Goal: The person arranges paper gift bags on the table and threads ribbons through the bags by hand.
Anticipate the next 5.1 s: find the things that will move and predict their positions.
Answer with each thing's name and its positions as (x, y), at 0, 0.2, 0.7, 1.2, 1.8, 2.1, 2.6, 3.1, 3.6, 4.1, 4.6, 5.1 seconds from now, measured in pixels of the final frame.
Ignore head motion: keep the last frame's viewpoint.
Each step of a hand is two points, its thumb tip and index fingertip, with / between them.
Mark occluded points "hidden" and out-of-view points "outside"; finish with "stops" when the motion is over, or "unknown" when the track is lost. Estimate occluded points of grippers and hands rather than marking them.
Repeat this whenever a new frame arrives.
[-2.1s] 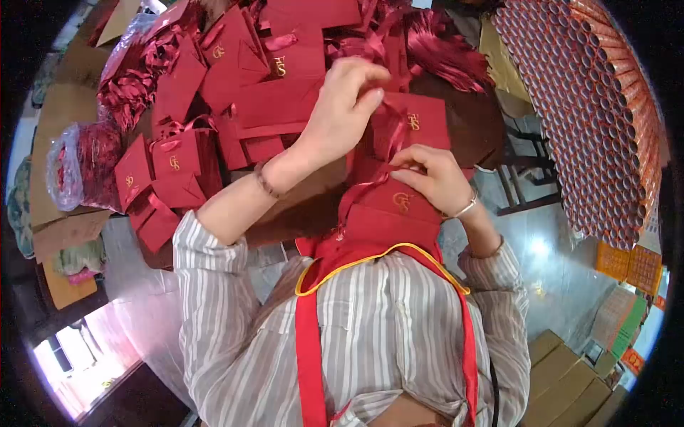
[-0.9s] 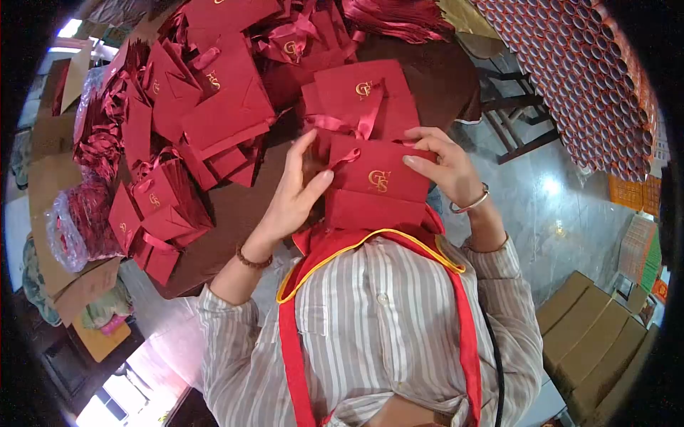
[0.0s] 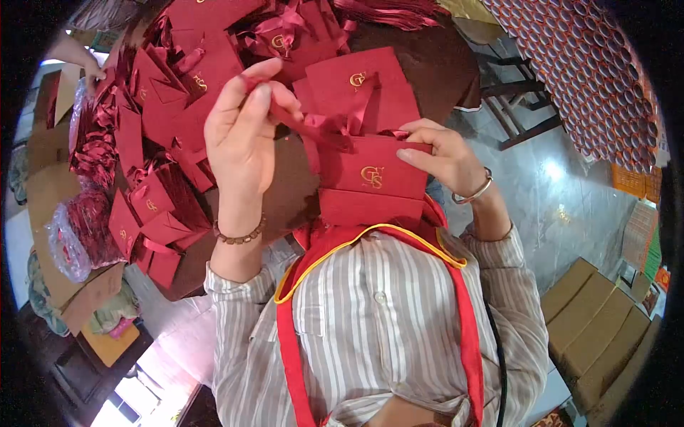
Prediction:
red paper gift bag with gold logo: (373, 180) (375, 179) (389, 171) (386, 177) (390, 182) (390, 181) (390, 182) (390, 184) (384, 181) (384, 180) (389, 181) (389, 182)
red satin ribbon: (299, 124) (338, 161) (354, 136) (347, 120) (353, 119) (355, 118) (352, 119) (364, 108) (358, 117) stops
left hand: (259, 86)/(281, 65) (330, 110)/(348, 105) (391, 157)/(392, 143) (380, 158)/(377, 152) (384, 161)/(377, 159) (383, 162)/(376, 162) (384, 160)/(377, 159) (386, 158)/(379, 153) (382, 159)/(379, 150) (377, 159)/(377, 151) (384, 154)/(381, 150) (383, 155)/(382, 150)
right hand: (406, 157)/(404, 149) (411, 158)/(406, 149) (413, 144)/(412, 136) (402, 165)/(391, 149) (404, 167)/(396, 148) (406, 163)/(400, 145) (405, 169)/(398, 148) (401, 170)/(397, 152) (404, 163)/(396, 150) stops

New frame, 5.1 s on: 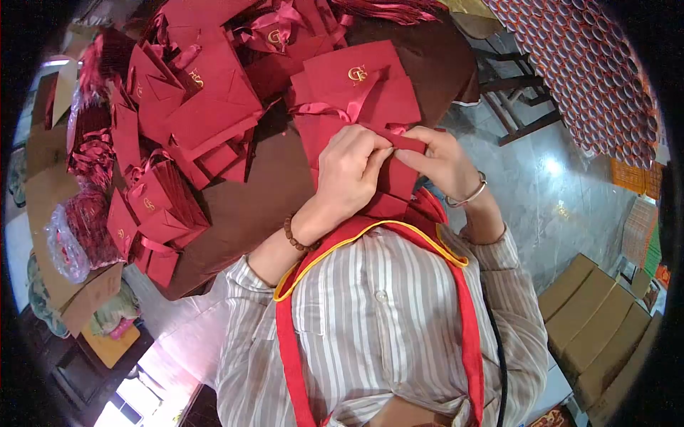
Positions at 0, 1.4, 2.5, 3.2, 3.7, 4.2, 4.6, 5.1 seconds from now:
red paper gift bag with gold logo: (388, 176) (412, 181) (408, 179) (392, 171) (392, 171) (402, 178) (402, 178) (408, 180)
red satin ribbon: (353, 111) (376, 108) (375, 106) (374, 109) (374, 108) (378, 103) stops
left hand: (382, 149)/(381, 143) (400, 158)/(400, 153) (400, 160)/(399, 156) (382, 154)/(383, 147) (385, 151)/(386, 145) (401, 157)/(398, 150) stops
right hand: (402, 155)/(396, 139) (417, 159)/(414, 144) (418, 170)/(412, 153) (420, 159)/(409, 147) (415, 159)/(408, 149) (417, 161)/(412, 147) (416, 161)/(412, 148) (419, 161)/(418, 148)

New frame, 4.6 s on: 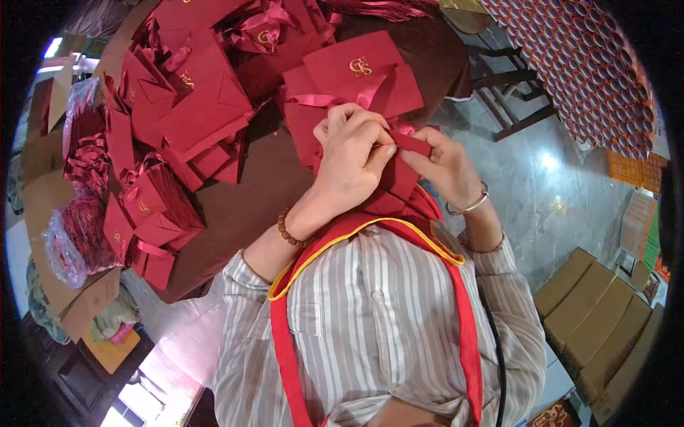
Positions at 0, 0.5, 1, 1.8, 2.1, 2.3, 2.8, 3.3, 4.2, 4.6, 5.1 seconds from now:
red paper gift bag with gold logo: (392, 174) (399, 176) (398, 176) (406, 180) (404, 179) (405, 179) (414, 189) (414, 187) (407, 180) (406, 180) (400, 177)
red satin ribbon: (366, 99) (367, 100) (365, 101) (372, 109) (370, 105) (371, 106) (378, 109) (377, 108) (369, 108) (367, 107) (373, 101)
left hand: (389, 150)/(386, 145) (388, 151)/(390, 146) (391, 152)/(389, 148) (397, 157)/(396, 153) (397, 155)/(393, 149) (395, 154)/(393, 150) (403, 162)/(402, 158) (404, 159)/(401, 157) (398, 158)/(397, 154) stops
right hand: (406, 157)/(402, 144) (409, 156)/(409, 144) (410, 157)/(405, 143) (417, 164)/(410, 148) (416, 161)/(406, 146) (415, 162)/(407, 146) (423, 170)/(422, 147) (423, 168)/(425, 154) (421, 167)/(418, 149) (417, 172)/(411, 152) (423, 172)/(418, 153)

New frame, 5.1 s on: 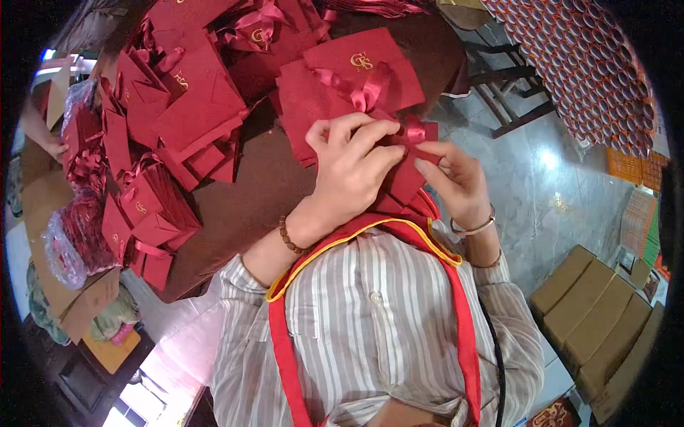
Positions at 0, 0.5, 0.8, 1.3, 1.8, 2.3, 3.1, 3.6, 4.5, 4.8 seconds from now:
red paper gift bag with gold logo: (395, 175) (379, 185) (369, 181) (356, 157) (369, 174) (246, 171) (358, 96) (347, 122) (114, 127) (141, 92)
red satin ribbon: (367, 98) (381, 169) (375, 166) (365, 125) (364, 142) (344, 117) (323, 94) (303, 92) hidden hidden
red paper gift bag with gold logo: (429, 131) (429, 131) (429, 131) (429, 131) (429, 131) (429, 131) hidden hidden (516, 149) (521, 96)
left hand: (389, 158)/(393, 149) (382, 151)/(374, 146) (390, 129)/(380, 126) (282, 31)/(297, 18) (350, 157)/(345, 103) (203, 143)/(195, 129) (337, 98)/(328, 96) (309, 97)/(297, 89) (120, 161)/(107, 163) (110, 150)/(111, 146)
right hand: (418, 170)/(413, 150) (410, 175)/(407, 160) (397, 167)/(394, 154) (408, 144)/(404, 127) (408, 137)/(403, 126) (472, 124)/(462, 120) (407, 150)/(404, 146) (441, 130)/(437, 123) (537, 153)/(547, 143) (549, 134)/(566, 111)

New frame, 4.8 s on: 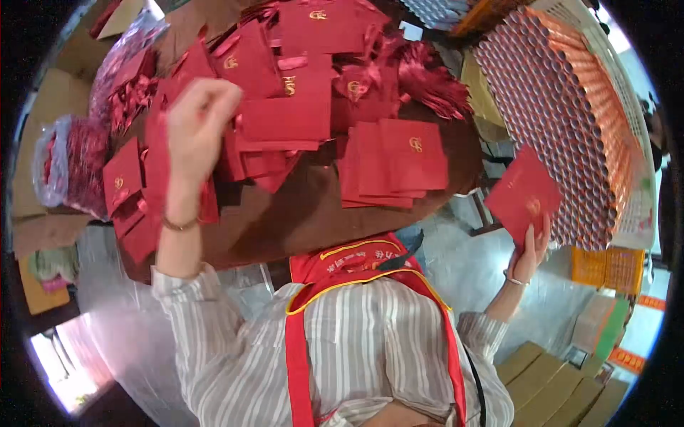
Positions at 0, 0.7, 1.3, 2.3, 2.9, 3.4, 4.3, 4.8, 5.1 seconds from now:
red paper gift bag with gold logo: (524, 197) (445, 189) (454, 209) (439, 230) (442, 226) (436, 222) (428, 222) (415, 237) (398, 225)
red satin ribbon: hidden hidden hidden (452, 107) (455, 109) outside (379, 150) (370, 163) (367, 162)
left hand: (234, 94)/(233, 92) (415, 176)/(420, 168) (431, 240)/(438, 195) (444, 112)/(446, 108) (438, 116)/(441, 113) outside (391, 185)/(397, 181) (384, 213)/(386, 208) (351, 197)/(353, 188)
right hand: (530, 227)/(545, 213) (493, 184)/(491, 167) (479, 209)/(485, 191) (447, 221)/(457, 216) (450, 221)/(459, 219) (445, 195)/(443, 188) (439, 205)/(437, 199) (424, 210)/(412, 206) (398, 200)/(392, 197)

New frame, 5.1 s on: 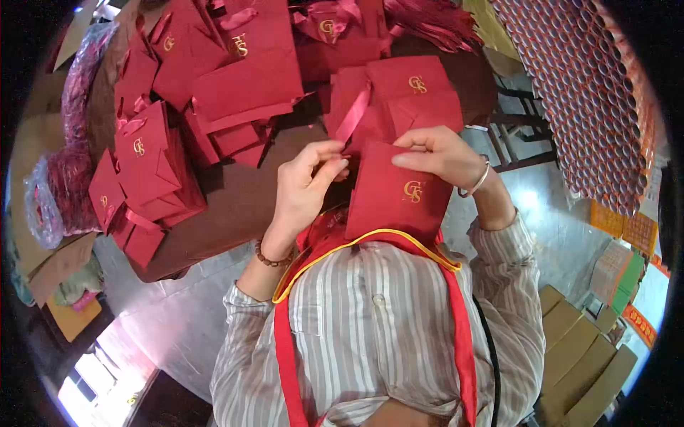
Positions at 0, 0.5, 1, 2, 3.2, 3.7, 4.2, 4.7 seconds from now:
red paper gift bag with gold logo: (399, 193) (367, 182) (377, 184) (372, 201) (378, 207) stops
red satin ribbon: (353, 115) (300, 160) (250, 210) (341, 151) (353, 158) (364, 173) (365, 171) (368, 178)
left hand: (339, 161)/(340, 148) (201, 158)/(204, 148) (337, 121)/(346, 126) (332, 147)/(336, 145) (346, 164)/(346, 157) (358, 179)/(355, 177) (356, 175)/(353, 172) (361, 183)/(356, 183)
right hand: (398, 160)/(390, 155) (359, 147)/(362, 141) (369, 146)/(372, 146) (355, 171)/(355, 170) (373, 178)/(370, 176) (381, 178)/(370, 174) (378, 177)/(366, 166) (380, 176)/(368, 166)

